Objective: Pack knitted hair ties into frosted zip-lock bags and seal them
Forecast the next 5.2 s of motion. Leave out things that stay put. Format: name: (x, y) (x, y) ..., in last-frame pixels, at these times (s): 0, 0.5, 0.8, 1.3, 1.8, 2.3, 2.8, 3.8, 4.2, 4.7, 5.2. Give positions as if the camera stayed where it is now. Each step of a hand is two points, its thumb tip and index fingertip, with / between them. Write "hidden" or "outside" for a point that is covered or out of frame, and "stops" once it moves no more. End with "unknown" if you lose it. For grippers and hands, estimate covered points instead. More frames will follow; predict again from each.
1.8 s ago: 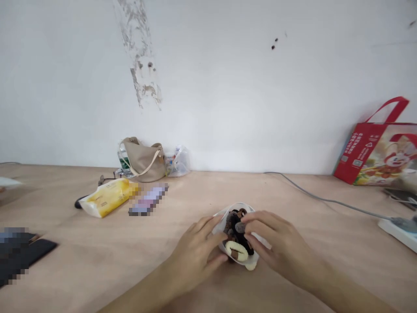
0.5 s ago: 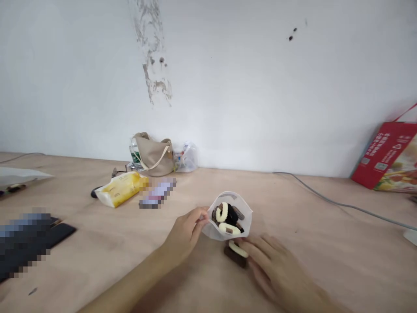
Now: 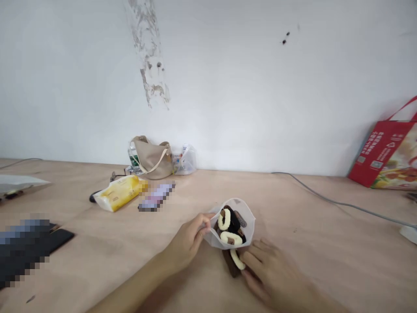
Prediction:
frosted zip-lock bag: (231, 225) (237, 240) (234, 240) (232, 227) (241, 247) (246, 259) (251, 266) (251, 245) (249, 244) (247, 254) (258, 261)
grey knitted hair tie: (240, 218) (243, 233) (244, 243) (243, 225) (251, 240) (260, 258) (264, 259) hidden hidden hidden hidden
cream knitted hair tie: (237, 259) (233, 236) (225, 230) (223, 224) (230, 238) hidden hidden hidden hidden hidden hidden
brown knitted hair tie: (231, 263) (231, 263) (231, 263) (233, 286) (246, 237) (235, 247) (240, 265) (228, 226) (233, 221) hidden hidden
left hand: (206, 226)/(207, 234) (215, 241)/(222, 251) (206, 226)/(210, 230) (205, 226)/(208, 232) (211, 239)/(215, 245) (210, 235)/(213, 242) (218, 244)/(225, 254) (210, 225)/(217, 229) (208, 222)/(198, 219) (210, 236)/(205, 243) (220, 252)/(221, 233)
right hand: (249, 269)/(243, 273) (250, 252)/(234, 245) (251, 290)/(240, 295) (240, 282)/(230, 275) (265, 247)/(248, 237) (272, 280)/(265, 261) (280, 264)/(277, 269) (293, 252)/(288, 248) (297, 231)/(289, 225) (232, 238)/(226, 248) (305, 282)/(295, 262)

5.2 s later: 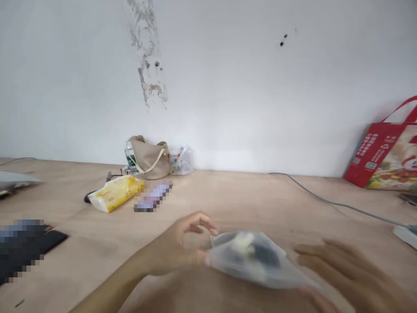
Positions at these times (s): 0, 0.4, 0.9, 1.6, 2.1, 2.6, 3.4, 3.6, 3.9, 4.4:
frosted zip-lock bag: (253, 260) (248, 262) (245, 267) (245, 264) (245, 264) (244, 263) (243, 260) (243, 260) (243, 260) (242, 257)
left hand: (216, 252)/(217, 233) (240, 270)/(249, 235) (255, 295)/(247, 235) (253, 288)/(246, 235) (252, 288)/(247, 236) stops
right hand: (299, 280)/(290, 260) (241, 284)/(242, 250) (240, 299)/(247, 241) (242, 291)/(238, 240) (243, 289)/(238, 241) (242, 290)/(239, 243) (243, 286)/(236, 242) (242, 286)/(237, 241) (241, 284)/(236, 241) (246, 270)/(236, 241)

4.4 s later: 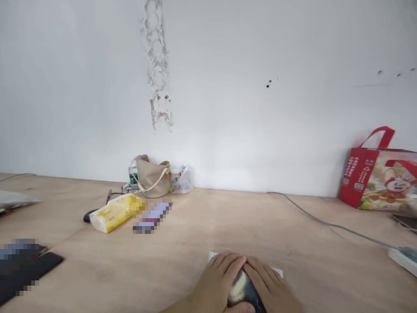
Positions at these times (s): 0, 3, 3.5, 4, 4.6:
frosted zip-lock bag: (244, 286) (251, 269) (245, 269) (247, 279) (245, 282)
left hand: outside/(247, 260) (230, 258)/(234, 263) (235, 248)/(238, 258) (196, 254)/(192, 277) (221, 250)/(222, 271)

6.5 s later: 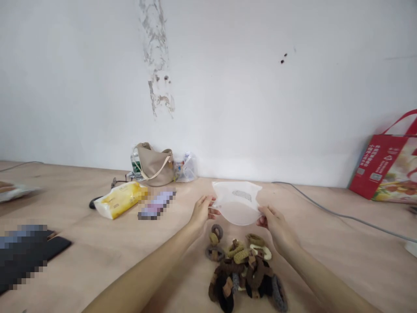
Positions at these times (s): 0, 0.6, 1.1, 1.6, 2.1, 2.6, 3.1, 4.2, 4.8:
frosted zip-lock bag: (237, 202) (242, 222) (240, 232) (242, 234) stops
olive knitted hair tie: (242, 256) (242, 256) (242, 256) (242, 256) (242, 256) (242, 256) (240, 262) (238, 229) (238, 229)
olive knitted hair tie: hidden hidden (255, 294) (255, 294) (255, 294) (255, 294) (265, 278) (240, 296) (243, 238)
olive knitted hair tie: hidden hidden (209, 287) (209, 287) (209, 287) (209, 287) hidden (211, 287) (223, 250)
left hand: (214, 194)/(216, 201) (220, 216)/(223, 219) (216, 226)/(220, 231) (223, 235)/(221, 235) (228, 228)/(228, 229) (226, 253)/(227, 253) (235, 271)/(239, 273) (202, 292)/(211, 290) (227, 250)/(236, 234)

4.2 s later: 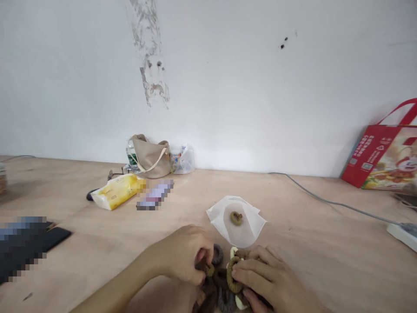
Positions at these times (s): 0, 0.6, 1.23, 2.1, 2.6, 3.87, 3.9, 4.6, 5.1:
olive knitted hair tie: (233, 275) (237, 224) (237, 224) (237, 224) (237, 224) hidden hidden hidden hidden
olive knitted hair tie: (207, 269) (218, 236) (222, 231) (229, 224) (229, 224) (229, 224) (229, 224) hidden hidden
dark brown knitted hair tie: hidden hidden hidden (268, 292) (237, 237) (237, 237) (237, 237) (237, 237) hidden
cream knitted hair tie: hidden (236, 265) (236, 265) (238, 269) (240, 261) (233, 222) stops
cream knitted hair tie: hidden hidden hidden hidden (259, 270) (251, 244) (248, 238) (245, 229) (245, 229)
cream knitted hair tie: hidden hidden hidden hidden (246, 288) (248, 288) (248, 288) (226, 226) (231, 236)
left hand: (199, 273)/(207, 271) (222, 236)/(231, 221) (222, 246)/(230, 245) (220, 263)/(241, 272) (229, 256)/(236, 261) (251, 312)/outside (251, 311)/outside (216, 228)/(226, 220) (220, 233)/(229, 240)
right hand: (248, 282)/(232, 283) (266, 250)/(252, 245) (273, 265)/(261, 265) (277, 310)/(257, 295) (264, 254)/(254, 245) (265, 257)/(255, 257) (264, 257)/(249, 250) (258, 270)/(250, 276) (244, 293)/(253, 307)

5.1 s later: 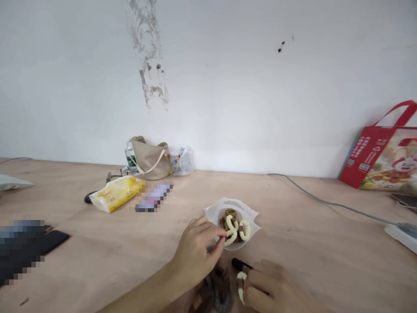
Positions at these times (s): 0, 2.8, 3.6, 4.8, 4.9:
cream knitted hair tie: (242, 286) (231, 238) hidden hidden hidden
black knitted hair tie: hidden (228, 223) hidden (227, 206) (227, 206)
black knitted hair tie: (240, 265) (244, 257) hidden (231, 217) (231, 217)
left hand: (220, 235)/(229, 241) (218, 235)/(228, 229) (227, 255)/(233, 251) (219, 227)/(226, 232) (220, 228)/(227, 234)
right hand: (244, 295)/(253, 309) (260, 263)/(250, 269) unknown

